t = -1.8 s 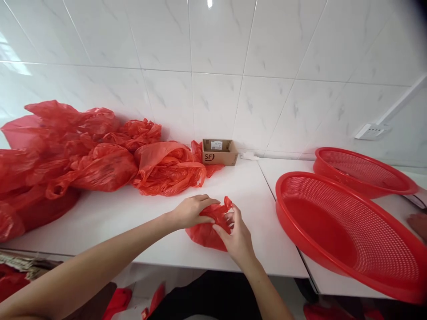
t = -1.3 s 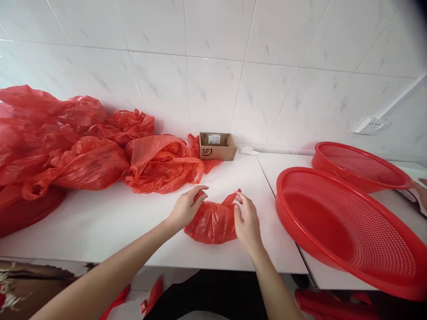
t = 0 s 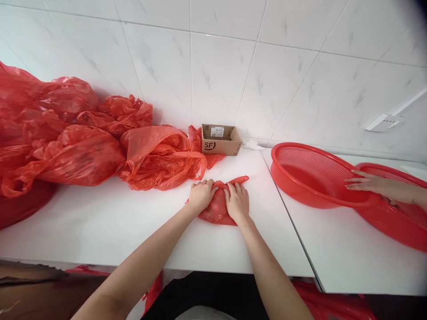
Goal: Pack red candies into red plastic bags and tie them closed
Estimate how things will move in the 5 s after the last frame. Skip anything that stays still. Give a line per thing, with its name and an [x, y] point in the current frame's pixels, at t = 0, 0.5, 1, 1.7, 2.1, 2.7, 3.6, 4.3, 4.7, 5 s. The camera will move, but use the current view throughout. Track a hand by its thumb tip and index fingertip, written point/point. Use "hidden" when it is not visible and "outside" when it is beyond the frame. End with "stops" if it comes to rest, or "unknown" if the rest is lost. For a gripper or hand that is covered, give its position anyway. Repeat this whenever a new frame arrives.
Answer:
red plastic bag of candies: [218, 205] [217, 211] [212, 225] [218, 230] hidden hidden hidden hidden hidden hidden
red plastic bag: hidden hidden hidden hidden hidden hidden [177, 159] [209, 197] [216, 190] [213, 194]
bunch of empty red plastic bags: [162, 159] [162, 159] [162, 159] [162, 159] [162, 159] [162, 159] [153, 156] [162, 156] [157, 153] [159, 150]
left hand: [216, 191]/[212, 186] [210, 192]/[206, 190] [168, 215]/[162, 232] [208, 214]/[207, 210] unknown
right hand: [226, 190]/[228, 184] [227, 190]/[231, 193] [241, 190]/[244, 204] [263, 191]/[266, 189] [256, 194]/[260, 190] [254, 193]/[257, 190] [254, 190]/[253, 190] [239, 199]/[234, 197] [247, 196]/[245, 194] [247, 196]/[244, 193]

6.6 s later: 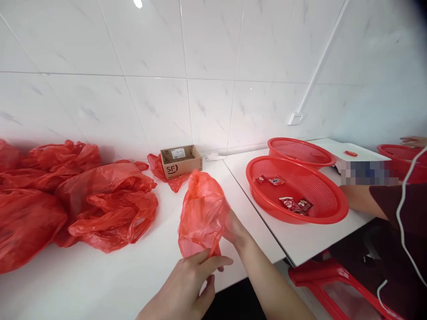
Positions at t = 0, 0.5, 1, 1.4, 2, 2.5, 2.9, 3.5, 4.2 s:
red plastic bag: [202, 216] [220, 218] [225, 224] [196, 243] [191, 235] [203, 225] [200, 233] [200, 241] [217, 233]
left hand: [211, 283]/[237, 268] [177, 241]/[181, 234] [187, 243]/[186, 240] [168, 235]/[173, 231] [157, 232]/[166, 228] [191, 239]/[193, 228] [182, 247]/[184, 225] [187, 231]/[183, 229] [188, 234]/[189, 234]
right hand: [218, 197]/[205, 204] [254, 200]/[229, 201] [257, 213]/[226, 209] [230, 209]/[225, 200] [221, 221]/[218, 212] [221, 225]/[220, 211] [237, 223]/[236, 206] [218, 233]/[222, 231] [244, 218]/[246, 201]

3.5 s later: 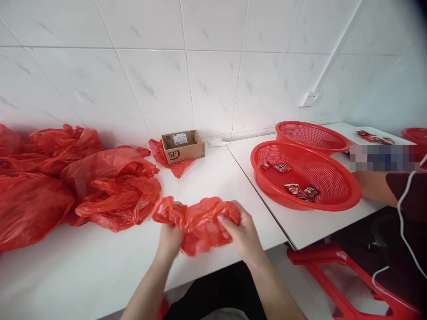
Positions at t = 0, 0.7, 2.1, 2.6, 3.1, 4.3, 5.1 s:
red plastic bag: [202, 224] [219, 217] hidden hidden [226, 230] [224, 222] [223, 224]
handful of red candy packets: [278, 167] [278, 167] [278, 167] [273, 167] [276, 170] [226, 221] [226, 221]
handful of dark red candy packets: [302, 190] [302, 190] [302, 190] [302, 190] [302, 190] [285, 198] [253, 195]
right hand: [220, 217]/[224, 215] [247, 203]/[249, 186] [276, 177]/[273, 162] [265, 172]/[266, 168] [262, 167]/[259, 172] [278, 195]/[268, 174] [250, 211]/[240, 193]

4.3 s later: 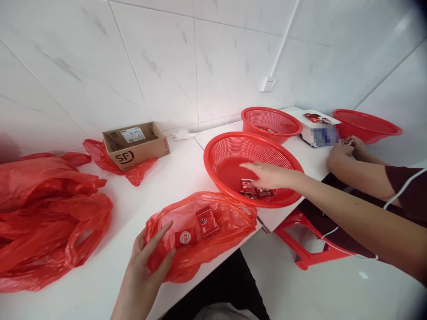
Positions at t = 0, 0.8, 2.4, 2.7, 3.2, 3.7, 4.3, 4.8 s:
red plastic bag: [197, 233] [196, 236] [193, 232] [193, 232] [193, 233] [194, 233] [190, 240] [184, 234]
red plastic colander basket: [252, 169] [252, 169] [252, 169] [252, 169] [252, 169] [254, 172] [236, 171] [229, 145]
handful of dark red candy packets: [256, 189] [223, 202] [186, 225] stops
dark red candy packet: hidden hidden hidden [243, 172] [220, 188] [186, 248] stops
left hand: [172, 245]/[170, 222] [163, 252]/[157, 228] [158, 262]/[150, 231] [159, 261]/[151, 231] [157, 262]/[149, 232] [157, 264]/[148, 234] [160, 266]/[148, 233] [155, 272]/[125, 239]
right hand: [249, 188]/[239, 167] [222, 222]/[210, 199] unknown

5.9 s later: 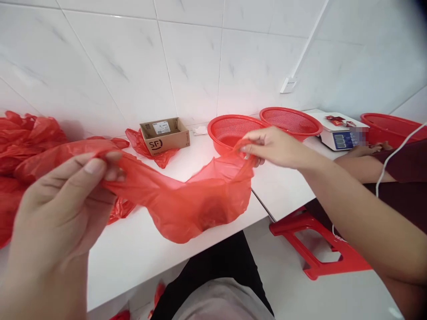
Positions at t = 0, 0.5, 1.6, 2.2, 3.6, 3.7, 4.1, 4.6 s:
red plastic bag: [199, 203] [195, 189] [174, 197] [189, 197] [198, 198] [198, 196] [197, 193] [192, 193]
right hand: [250, 139]/[249, 142] [249, 131]/[245, 127] [185, 161]/[180, 150] [184, 165]/[174, 165] [211, 176]/[211, 179] [210, 175]/[211, 179] [209, 174]/[211, 176] [213, 171]/[216, 176]

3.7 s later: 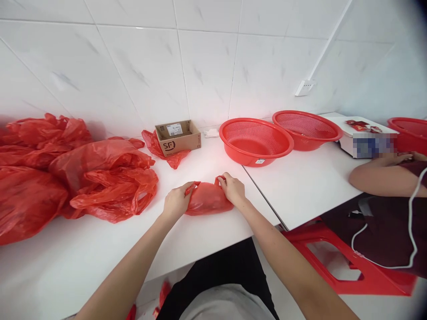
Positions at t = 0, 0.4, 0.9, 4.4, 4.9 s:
red plastic colander basket: [307, 130] [307, 130] [307, 130] [306, 124] [313, 97]
left hand: [191, 189]/[197, 184] [187, 190]/[196, 181] [179, 182]/[185, 192] unknown
right hand: [220, 177]/[221, 181] [219, 176]/[221, 178] [223, 173]/[226, 179] [297, 139]/[306, 138] [312, 115]/[320, 114]

